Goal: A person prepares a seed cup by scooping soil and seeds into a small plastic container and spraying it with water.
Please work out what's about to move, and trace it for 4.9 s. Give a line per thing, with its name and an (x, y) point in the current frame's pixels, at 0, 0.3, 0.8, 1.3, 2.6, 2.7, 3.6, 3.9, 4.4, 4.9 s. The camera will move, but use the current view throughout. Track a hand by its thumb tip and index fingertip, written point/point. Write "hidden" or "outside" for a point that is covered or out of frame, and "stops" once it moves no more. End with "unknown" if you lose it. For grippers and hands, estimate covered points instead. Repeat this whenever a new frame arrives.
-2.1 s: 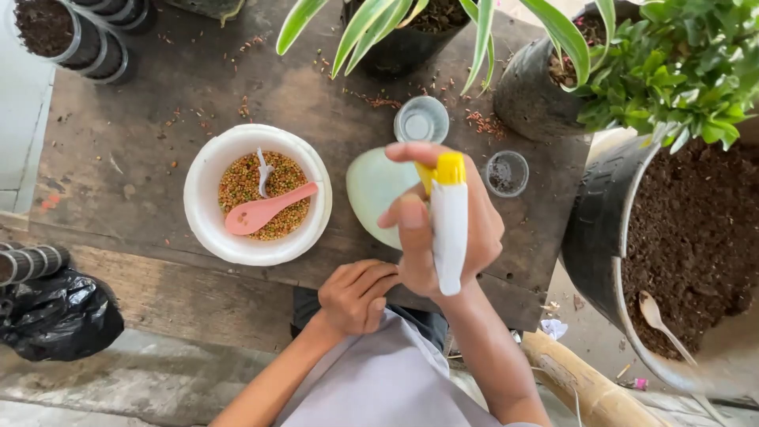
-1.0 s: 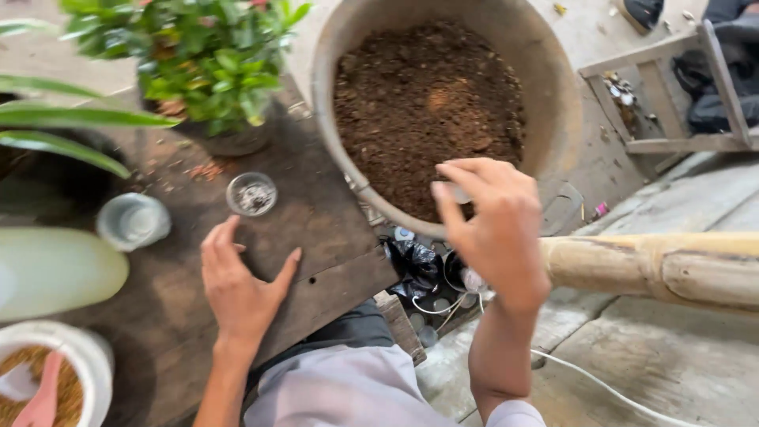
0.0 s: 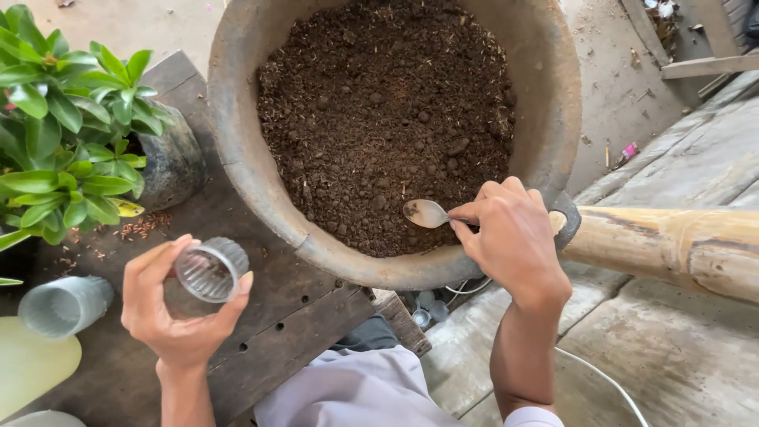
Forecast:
metal spoon: (445, 216) (446, 219) (406, 167) (434, 140) (364, 143) (358, 142) (382, 133) (351, 169) (361, 157) (411, 161)
small clear plastic cup: (211, 269) (236, 276) (311, 131) (266, 89) (276, 91) stops
left hand: (246, 272)/(182, 246) (274, 281)/(207, 249) (334, 162)/(310, 87) (294, 114)/(248, 40) (302, 114)/(258, 58) stops
right hand: (452, 223)/(450, 214) (456, 221)/(456, 218) (414, 177)/(415, 180) (426, 143)/(423, 151) (357, 145)/(346, 139) (348, 145)/(339, 139) (373, 135)/(366, 130) (355, 170)/(347, 184) (354, 157)/(349, 158) (409, 160)/(401, 157)

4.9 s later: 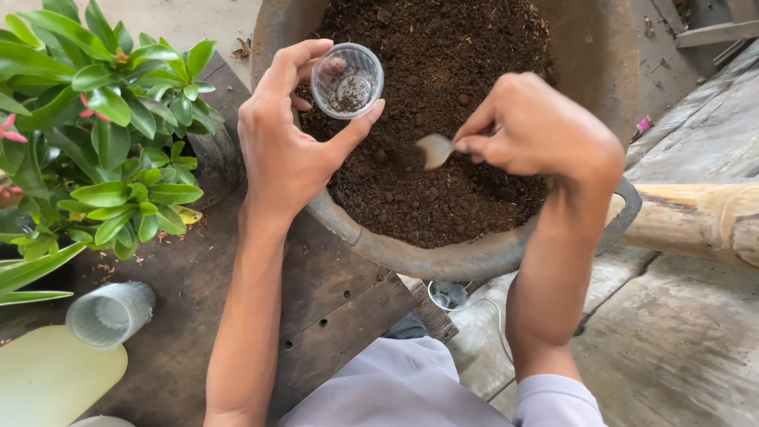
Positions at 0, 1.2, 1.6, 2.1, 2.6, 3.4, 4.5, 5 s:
metal spoon: (449, 147) (412, 157) (437, 130) (452, 110) (407, 110) (401, 115) (457, 146) (428, 159)
small clear plastic cup: (347, 81) (354, 89) (351, 94) (360, 107) (373, 122) (376, 123) (370, 132) (371, 136)
left hand: (378, 104)/(331, 50) (375, 118)/(336, 42) (355, 125)/(345, 59) (351, 139)/(363, 74) (376, 150)/(375, 92) (376, 148)/(378, 88) (386, 158)/(365, 72) (382, 170)/(383, 109)
right hand: (470, 148)/(458, 145) (427, 155)/(412, 155) (448, 131)/(439, 129) (466, 111)/(453, 108) (419, 109)/(409, 108) (416, 115)/(404, 114) (477, 141)/(462, 139) (443, 154)/(433, 154)

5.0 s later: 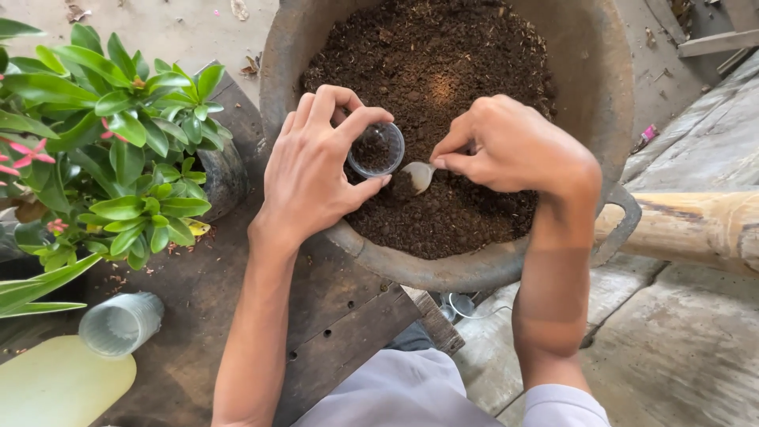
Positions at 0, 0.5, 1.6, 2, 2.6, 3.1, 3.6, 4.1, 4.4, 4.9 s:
metal spoon: (429, 168) (439, 160) (385, 151) (393, 137) (374, 151) (367, 140) (368, 143) (438, 143) (408, 182) (413, 178)
left hand: (385, 180)/(385, 121) (379, 182)/(376, 137) (394, 169)/(353, 142) (398, 182)/(372, 129) (390, 182)/(378, 134) (371, 175)/(367, 96) (363, 176)/(357, 69) (366, 178)/(355, 71) (368, 179)/(358, 74) (365, 173)/(368, 90)
right hand: (443, 164)/(435, 164) (450, 158)/(441, 156) (381, 155)/(388, 155) (392, 135)/(399, 135) (379, 146)/(377, 144) (372, 154)/(380, 153) (364, 172)/(376, 168) (424, 107)/(461, 137) (391, 165)/(415, 187) (419, 164)/(419, 175)

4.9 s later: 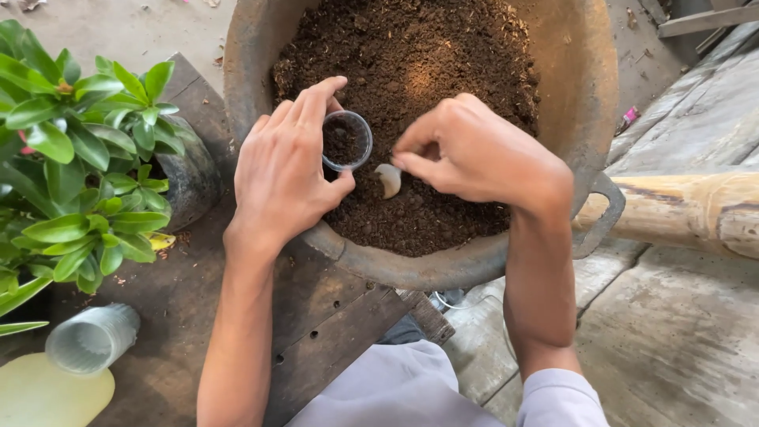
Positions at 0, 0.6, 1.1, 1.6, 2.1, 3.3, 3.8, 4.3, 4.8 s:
metal spoon: (394, 174) (428, 181) (438, 165) (451, 148) (429, 134) (454, 201) (463, 229) (426, 241) (440, 234)
left hand: (345, 170)/(342, 82) (347, 177)/(344, 100) (356, 177)/(335, 105) (354, 183)/(336, 117) (346, 167)/(326, 106) (349, 159)/(330, 109) (347, 162)/(334, 111) (350, 163)/(337, 112) (349, 170)/(344, 117)
right hand: (399, 160)/(400, 171) (438, 187)/(437, 184) (452, 170)/(448, 178) (460, 156)/(457, 148) (441, 136)/(435, 152) (458, 211)/(459, 198) (474, 239)/(469, 229) (436, 249)/(430, 241) (448, 243)/(443, 230)

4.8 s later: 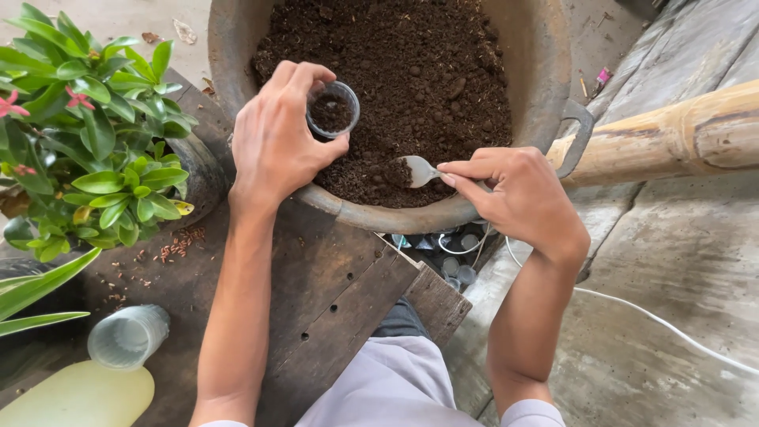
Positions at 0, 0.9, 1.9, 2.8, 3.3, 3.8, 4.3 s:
metal spoon: (435, 173) (440, 153) (374, 128) (421, 212) (407, 273) (336, 350) (325, 350)
small clear plastic cup: (332, 109) (347, 126) (352, 136) (295, 342) (303, 352) stops
left hand: (343, 132)/(331, 83) (350, 162)/(354, 82) (346, 167)/(349, 67) (315, 358)/(269, 320) (334, 360)/(266, 330) (324, 352)/(275, 321) (319, 351)/(275, 322)
right hand: (444, 178)/(437, 169) (456, 157)/(441, 151) (391, 143)/(379, 134) (435, 218)/(433, 209) (422, 277)/(421, 273) (351, 347)/(343, 356) (339, 347)/(331, 356)

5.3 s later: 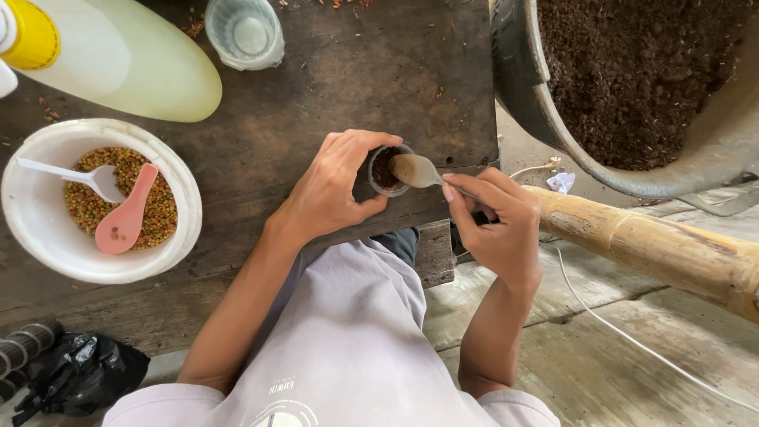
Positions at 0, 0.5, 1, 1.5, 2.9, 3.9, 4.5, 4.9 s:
metal spoon: (438, 179) (426, 177) (427, 179) (591, 170) (614, 151) stops
small clear plastic cup: (390, 171) (394, 169) (394, 171) (392, 168) (379, 178) (349, 188) (342, 188) (319, 196)
left hand: (386, 189)/(398, 138) (385, 190)/(400, 139) (388, 191)/(401, 137) (391, 192)/(396, 132) (392, 191)/(398, 141) (390, 209)/(355, 148) (374, 193)/(347, 142) (348, 211)/(309, 160)
right hand: (449, 185)/(442, 179) (439, 183)/(431, 178) (439, 182)/(434, 176) (608, 178)/(609, 170) (597, 138)/(605, 149) (433, 187)/(426, 182) (432, 183)/(424, 178) (431, 184)/(428, 182)

